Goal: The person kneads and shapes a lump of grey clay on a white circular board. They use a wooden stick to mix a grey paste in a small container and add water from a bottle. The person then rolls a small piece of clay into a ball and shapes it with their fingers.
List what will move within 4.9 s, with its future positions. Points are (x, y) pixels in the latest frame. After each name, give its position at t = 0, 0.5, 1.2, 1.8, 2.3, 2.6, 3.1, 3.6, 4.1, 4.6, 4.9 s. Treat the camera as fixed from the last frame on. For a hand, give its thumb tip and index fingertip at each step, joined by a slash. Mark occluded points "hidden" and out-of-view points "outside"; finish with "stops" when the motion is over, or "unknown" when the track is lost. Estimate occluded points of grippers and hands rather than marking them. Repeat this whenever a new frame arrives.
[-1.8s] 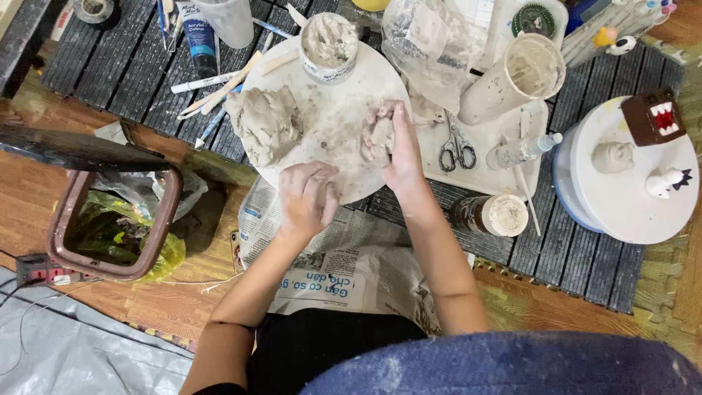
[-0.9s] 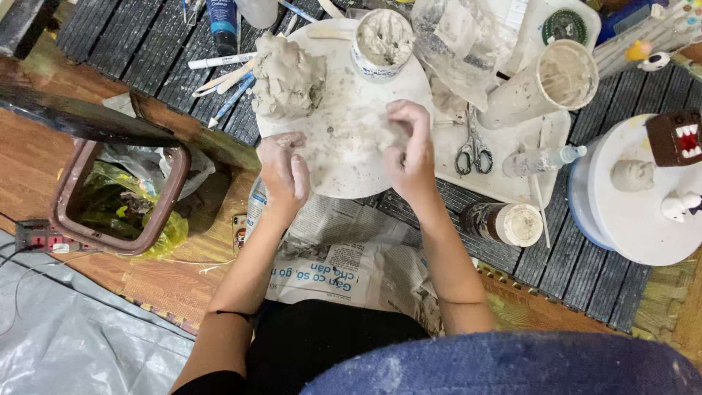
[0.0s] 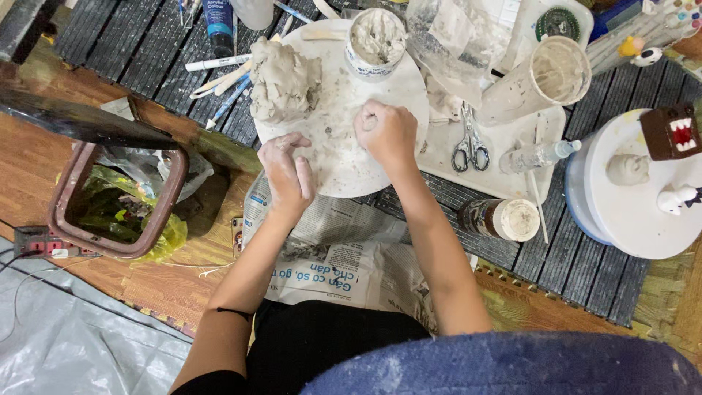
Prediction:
small grey clay lump: (370, 123) (394, 141) (376, 145) (355, 120) (360, 136) (383, 141) (407, 124) (402, 121) (363, 153) (357, 165) (349, 164)
left hand: (302, 157)/(297, 135) (308, 165)/(297, 137) (314, 169)/(300, 138) (343, 182)/(340, 146) (338, 176)/(330, 144) (325, 172)/(327, 148) (368, 164)/(361, 130) (326, 166)/(339, 141) (329, 167)/(341, 143) (346, 174)/(340, 162) (346, 174)/(342, 161)
right hand: (356, 110)/(367, 119) (387, 135)/(388, 128) (367, 144)/(372, 123) (348, 103)/(337, 87) (347, 131)/(344, 127) (378, 143)/(372, 127) (394, 137)/(412, 112) (393, 129)/(398, 108) (364, 163)/(362, 137) (358, 175)/(362, 162) (360, 179)/(357, 158)

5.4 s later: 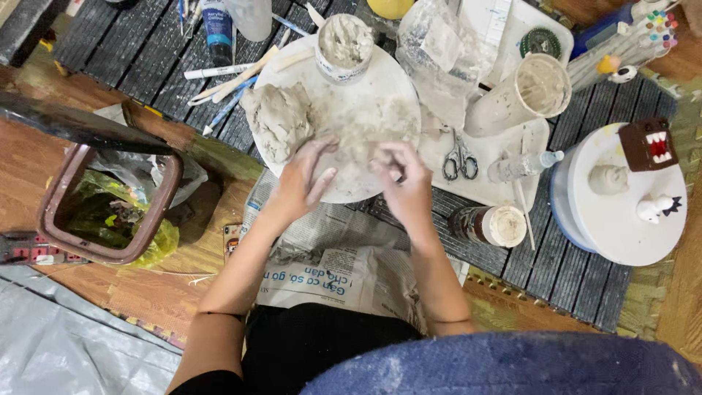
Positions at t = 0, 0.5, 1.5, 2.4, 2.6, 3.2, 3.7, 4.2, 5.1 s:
small grey clay lump: (386, 165) (367, 155) (385, 140) (415, 112) (412, 125) (406, 140) (336, 132) (345, 141) hidden
large grey clay lump: (279, 118) (279, 118) (279, 118) (279, 118) (279, 118) (279, 118) (279, 118) (279, 118) (323, 48)
left hand: (334, 171)/(334, 144) (358, 165)/(356, 126) (383, 151)/(390, 124) (351, 181)/(343, 161) (352, 193)/(341, 170) (336, 174)/(338, 158) (346, 154)/(324, 113) (339, 153)/(334, 125) (336, 82)/(309, 25)
right hand: (375, 162)/(381, 146) (378, 163)/(369, 141) (409, 128)/(379, 122) (434, 108)/(418, 98) (436, 105)/(423, 97) (441, 104)/(415, 144) (353, 149)/(359, 114) (351, 149)/(352, 136) (417, 136)/(397, 166)

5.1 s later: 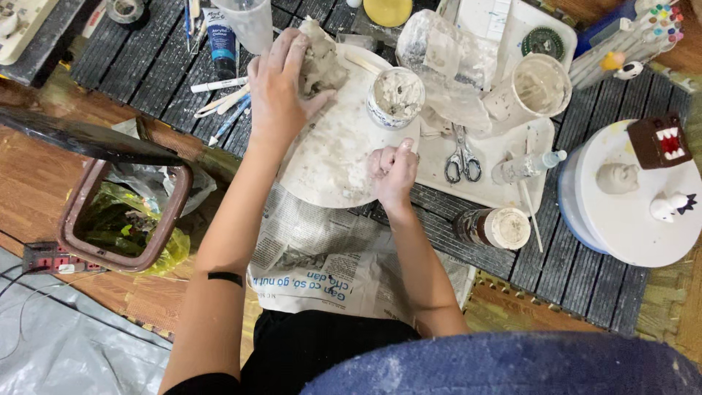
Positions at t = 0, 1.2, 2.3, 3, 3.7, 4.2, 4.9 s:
flat wooden stick: (363, 63) hidden (424, 82) (440, 101) (432, 107) (445, 112) (445, 107)
left hand: (330, 93)/(302, 41) (360, 130)/(353, 103) (397, 133)/(381, 48) (395, 139)/(390, 59) (393, 139)/(390, 63) (395, 136)/(395, 68) (398, 139)/(386, 68)
right hand: (411, 143)/(393, 173) (359, 36)/(353, 32) (437, 85)/(435, 79) (439, 98)/(441, 95) (431, 102)/(431, 100) (455, 108)/(455, 104) (468, 100)/(462, 100)

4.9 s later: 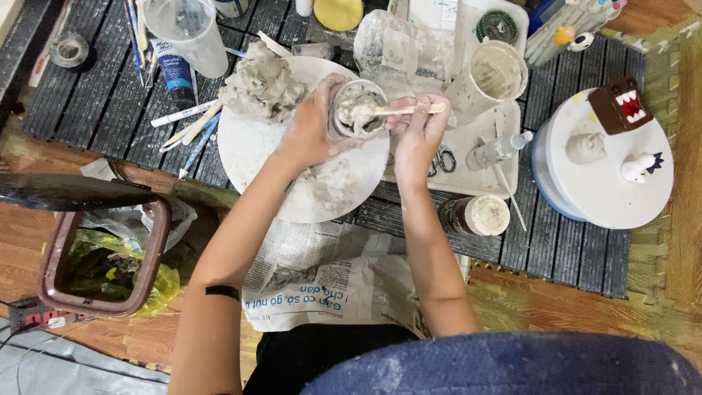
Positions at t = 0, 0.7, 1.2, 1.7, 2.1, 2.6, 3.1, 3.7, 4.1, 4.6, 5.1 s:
small container of grey paste: (359, 110) (358, 111) (357, 115) (358, 116) (359, 123) (350, 123) stops
flat wooden stick: (401, 110) (385, 127) (381, 117) (390, 108) (370, 77) stops
clear spray bottle with blue top: (497, 151) (497, 151) (497, 151) (497, 151) (497, 151) (530, 120) (384, 137) (387, 140) (390, 131) stops
left hand: (362, 146)/(338, 78) (359, 149)/(339, 78) (356, 151)/(339, 77) (359, 152)/(341, 82) (365, 159)/(333, 83) (355, 163)/(335, 74) (323, 140)/(351, 90) (314, 135)/(338, 70) (318, 132)/(337, 68) (323, 133)/(340, 70) (324, 135)/(340, 71)
right hand: (426, 99)/(420, 98) (394, 134)/(386, 129) (393, 113)/(384, 109) (405, 98)/(399, 91) (528, 161)/(563, 140) (506, 138)/(526, 104) (370, 140)/(352, 112) (371, 142)/(350, 122) (385, 128)/(353, 109) (379, 132)/(355, 107) (386, 135)/(364, 108)

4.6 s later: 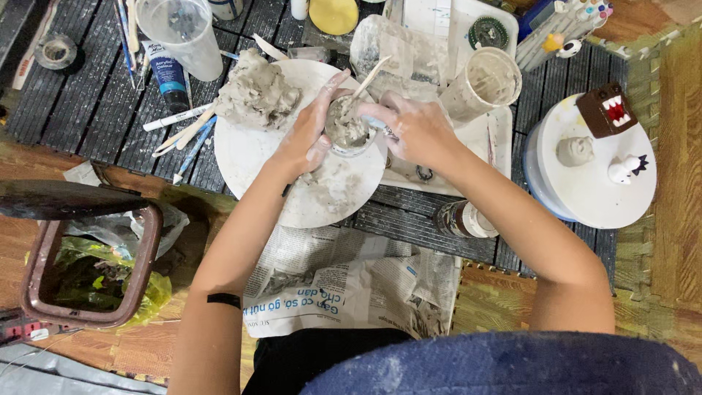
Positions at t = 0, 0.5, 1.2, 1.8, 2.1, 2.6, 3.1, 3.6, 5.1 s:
small container of grey paste: (350, 124) (349, 123) (349, 123) (350, 124) (349, 124) (349, 124) (351, 124) (351, 125) (362, 138)
flat wooden stick: (370, 79) (370, 79) (370, 79) (370, 79) (370, 79) (370, 79) (370, 79) (370, 79) (406, 149)
clear spray bottle with blue top: (391, 134) (392, 135) (390, 133) (393, 132) (393, 130) (392, 130) (409, 120) (488, 151) (489, 151)
left hand: (326, 135)/(341, 74) (328, 137)/(341, 74) (330, 135)/(341, 75) (335, 135)/(341, 74) (333, 136)/(341, 75) (360, 167)/(337, 68) (361, 167)/(339, 69) (360, 166)/(341, 70) (364, 172)/(368, 96)
right hand: (379, 135)/(356, 109) (385, 137)/(364, 111) (380, 132)/(356, 106) (388, 129)/(363, 108) (381, 128)/(365, 108) (387, 129)/(361, 112) (392, 130)/(386, 93) (472, 156)/(482, 140) (393, 143)/(395, 141)

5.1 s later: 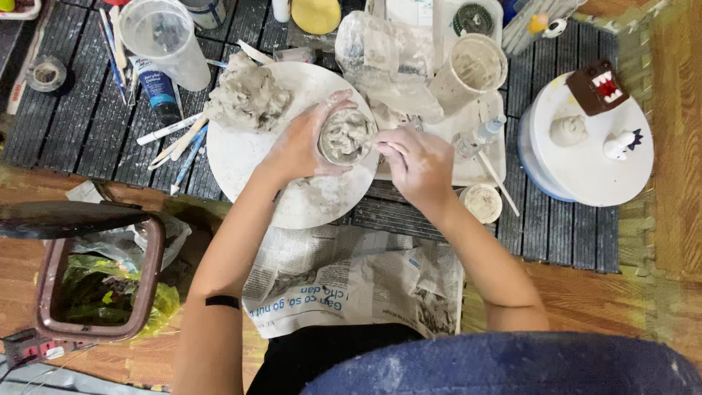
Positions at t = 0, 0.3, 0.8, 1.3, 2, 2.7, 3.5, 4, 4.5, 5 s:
flat wooden stick: (386, 145) (384, 134) (386, 147) (401, 139) (364, 139) (386, 151) (387, 134) (386, 129) (396, 132) (384, 110)
left hand: (350, 171)/(346, 94) (351, 169)/(352, 103) (348, 169)/(337, 89) (350, 167)/(328, 82) (348, 170)/(338, 95) (348, 172)/(339, 101) (349, 170)/(333, 95) (350, 170)/(335, 95) (349, 172)/(338, 98) (352, 166)/(326, 87)
right hand: (374, 140)/(376, 138) (386, 135)/(382, 132) (395, 138)/(382, 146) (416, 132)/(402, 134) (371, 142)/(363, 140) (397, 143)/(382, 150) (403, 121)/(397, 128) (407, 117)/(397, 126) (396, 128)/(398, 126) (468, 152)/(489, 120)

